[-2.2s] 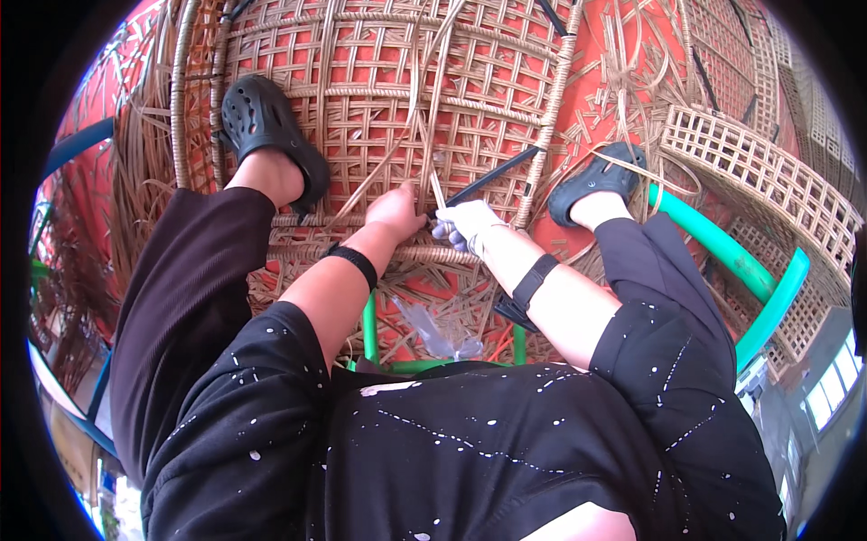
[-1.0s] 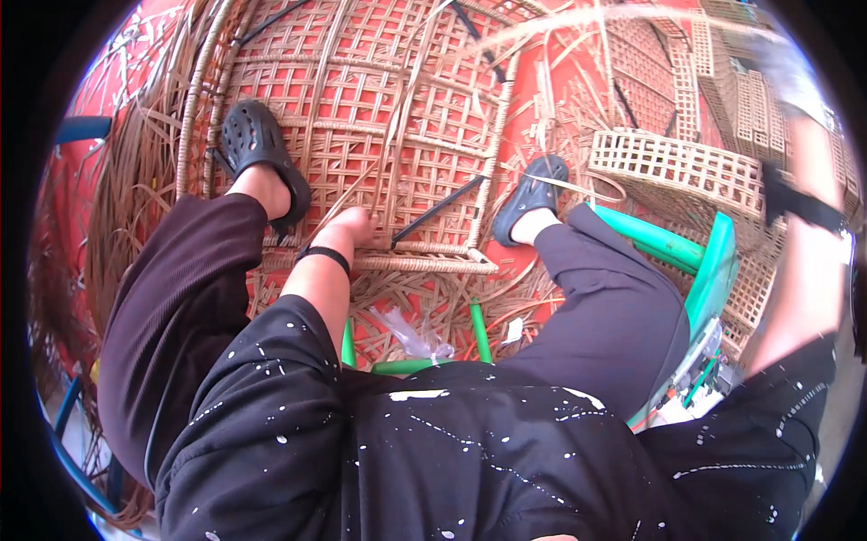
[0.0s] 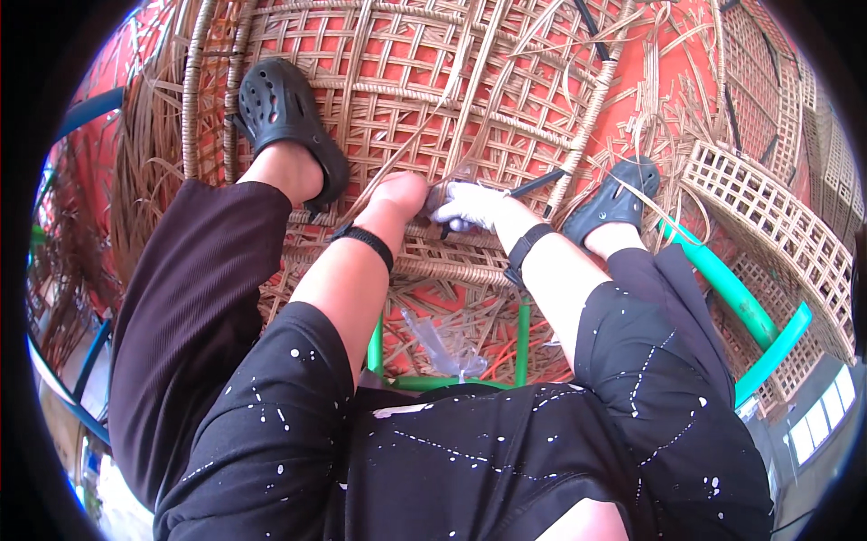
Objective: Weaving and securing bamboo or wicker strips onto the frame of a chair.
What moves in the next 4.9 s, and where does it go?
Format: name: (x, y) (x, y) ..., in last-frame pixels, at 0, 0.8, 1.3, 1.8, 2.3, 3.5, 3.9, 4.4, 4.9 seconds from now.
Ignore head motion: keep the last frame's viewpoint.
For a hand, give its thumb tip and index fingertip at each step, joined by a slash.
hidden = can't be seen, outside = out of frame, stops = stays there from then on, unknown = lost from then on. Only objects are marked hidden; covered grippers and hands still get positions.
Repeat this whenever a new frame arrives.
long flat tan wicker strip: (481, 128) (483, 121) (457, 232) (593, 456) (729, 105) (443, 120) (473, 174) (470, 189) (680, 112)
left hand: (420, 192)/(412, 194) (443, 210)/(438, 210) (442, 231)/(445, 226) (441, 219)/(440, 217) (445, 208)/(445, 211) (430, 194)/(423, 201) (439, 194)/(436, 200) (449, 225)/(450, 222) (453, 208)/(448, 218)
right hand: (434, 215)/(433, 211) (448, 217)/(461, 219) (422, 307)/(440, 308) (618, 536)/(641, 508) unknown

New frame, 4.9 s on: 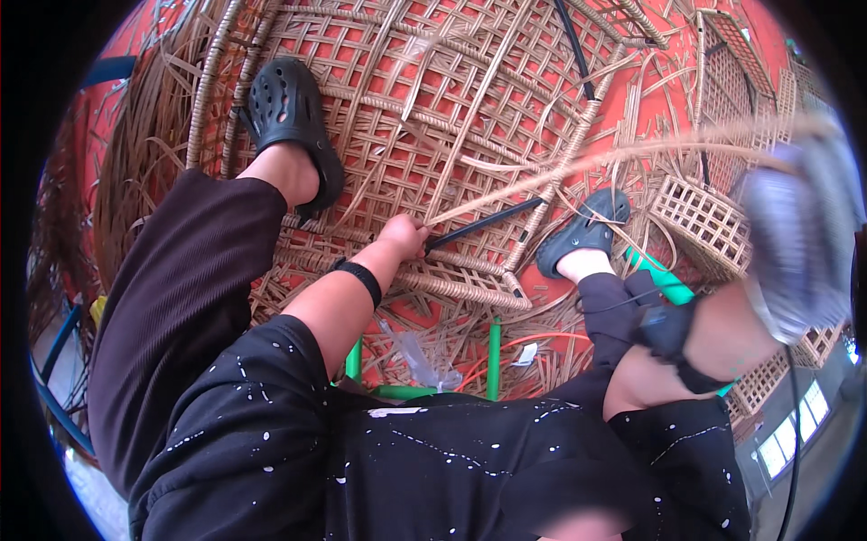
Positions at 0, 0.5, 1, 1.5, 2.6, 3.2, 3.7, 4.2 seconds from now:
long flat tan wicker strip: (650, 149) (474, 154) (500, 211) (513, 214) (690, 106) (522, 203) (478, 191) (656, 266)
left hand: (432, 228)/(426, 238) (419, 223)/(423, 238) (415, 228)/(424, 238) (417, 225)/(424, 237) (429, 222)/(426, 232) (420, 218)/(427, 231) (445, 227)/(434, 217) (436, 213)/(431, 225)
right hand: (749, 174)/(758, 145) (461, 182)/(477, 162) (429, 213)/(429, 205) (419, 214)/(418, 209) (711, 54)/(720, 29) (434, 183)/(426, 193) (504, 177)/(505, 175) unknown

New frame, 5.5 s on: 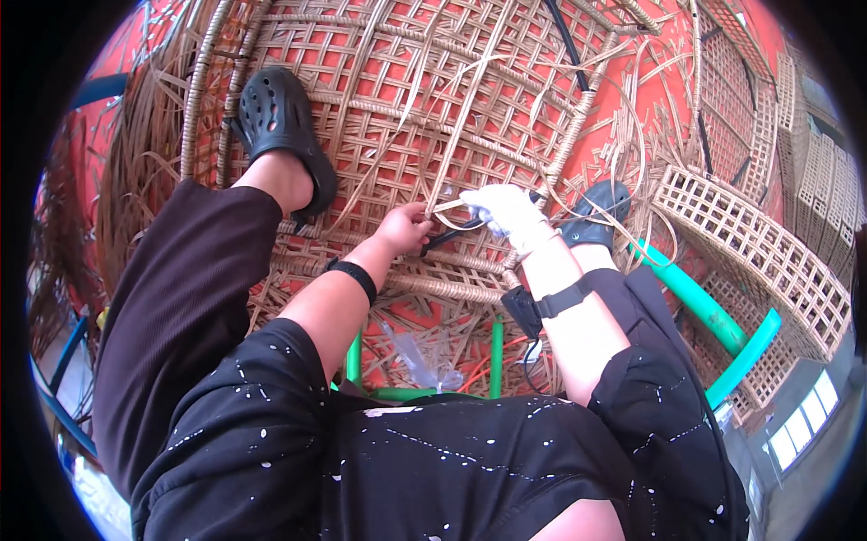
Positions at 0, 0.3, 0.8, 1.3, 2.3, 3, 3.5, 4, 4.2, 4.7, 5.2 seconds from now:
long flat tan wicker strip: (458, 206) (491, 158) (598, 145) (545, 186) (680, 109) (538, 189) (530, 137) (575, 210) (520, 228) (550, 201) (529, 213)
left hand: (432, 224)/(433, 216) (437, 219)/(432, 219) (430, 207)/(427, 222) (425, 200)/(428, 217) (435, 203)/(428, 209) (425, 198)/(428, 208) (435, 206)/(430, 197) (442, 187)/(441, 200) (437, 181)/(441, 193) (422, 193)/(432, 206) (437, 203)/(433, 195)
right hand: (466, 194)/(474, 216) (524, 151)/(516, 164) (690, 71)/(711, 55) (438, 175)/(431, 179) unknown

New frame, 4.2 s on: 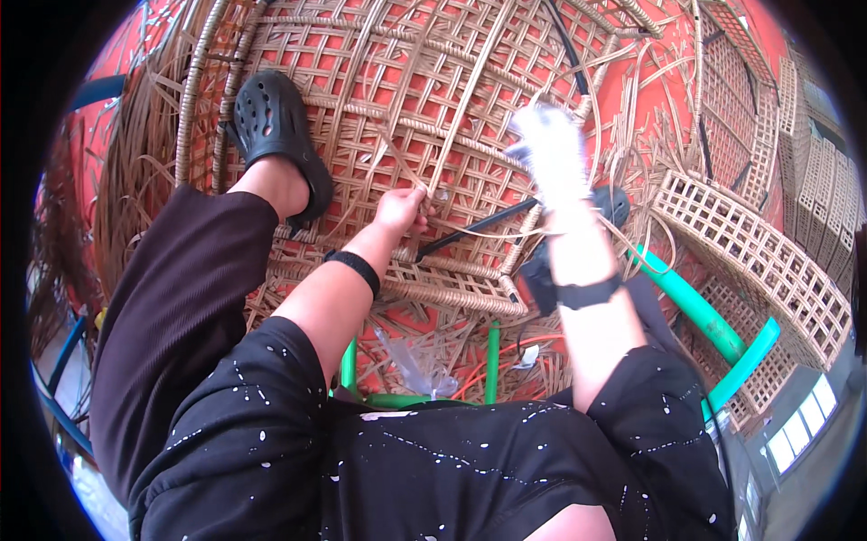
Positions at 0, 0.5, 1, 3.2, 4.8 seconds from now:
long flat tan wicker strip: (508, 235) (540, 207) (518, 219) (600, 184) (657, 224)
left hand: (425, 187)/(430, 199) (410, 200)/(420, 213) (425, 210)/(422, 202) (426, 194)/(420, 196) (425, 183)/(421, 188)
right hand: (521, 112)/(519, 113) (412, 194)/(430, 188) (437, 202)/(448, 203) (768, 81)/(762, 76) (745, 98)/(766, 83)

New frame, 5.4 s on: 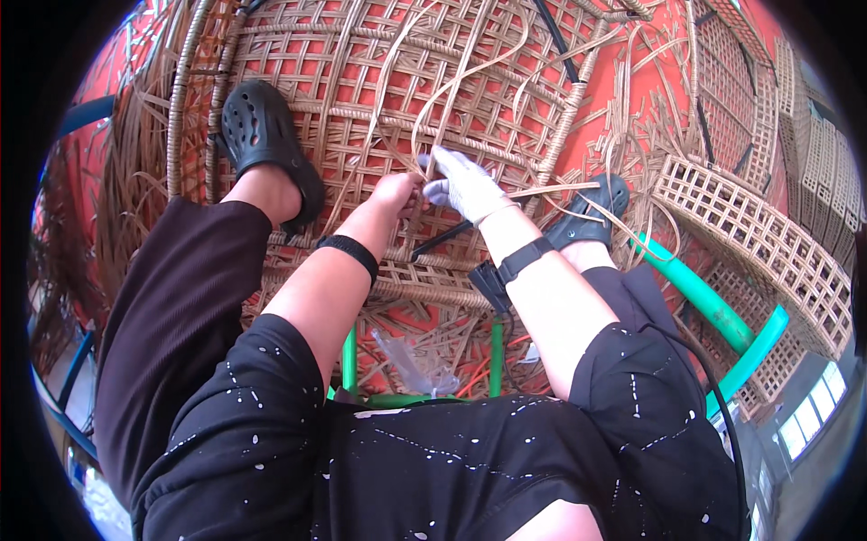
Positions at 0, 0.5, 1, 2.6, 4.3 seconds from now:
long flat tan wicker strip: (454, 81) (509, 135) (623, 230) (656, 205) (495, 94)
left hand: (422, 176)/(430, 185) (436, 190)/(426, 181) (433, 168)/(427, 175) stops
right hand: (439, 153)/(434, 161) (587, 92)/(565, 101) unknown

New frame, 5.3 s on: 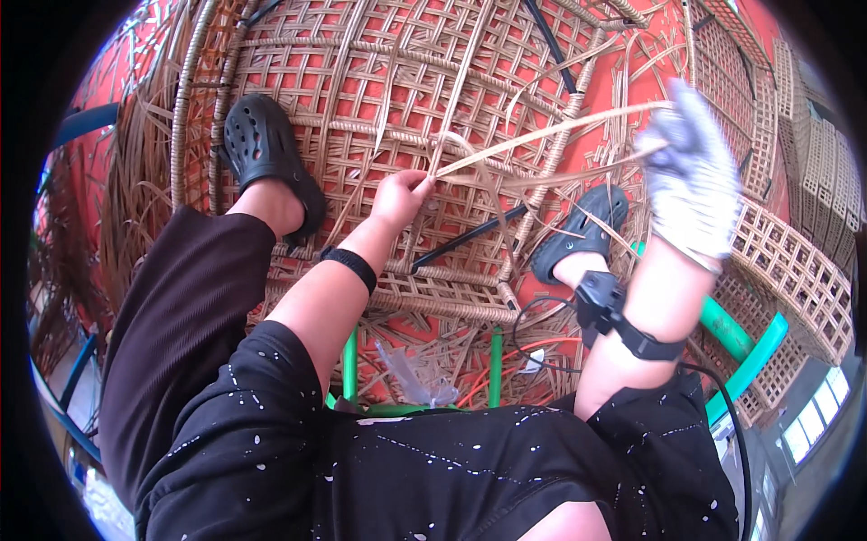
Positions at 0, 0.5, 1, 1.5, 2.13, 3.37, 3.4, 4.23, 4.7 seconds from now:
long flat tan wicker strip: (596, 119) (518, 124) (475, 130) (478, 129) (480, 130) (435, 66) (439, 61) (413, 71) (463, 172)
left hand: (437, 182)/(431, 179) (440, 175)/(431, 173) (428, 165)/(438, 178) (434, 188)/(423, 168) (434, 173)/(438, 170) (427, 160)/(432, 170) (429, 161)/(432, 171) (431, 160)/(439, 166) (438, 168)/(440, 159)

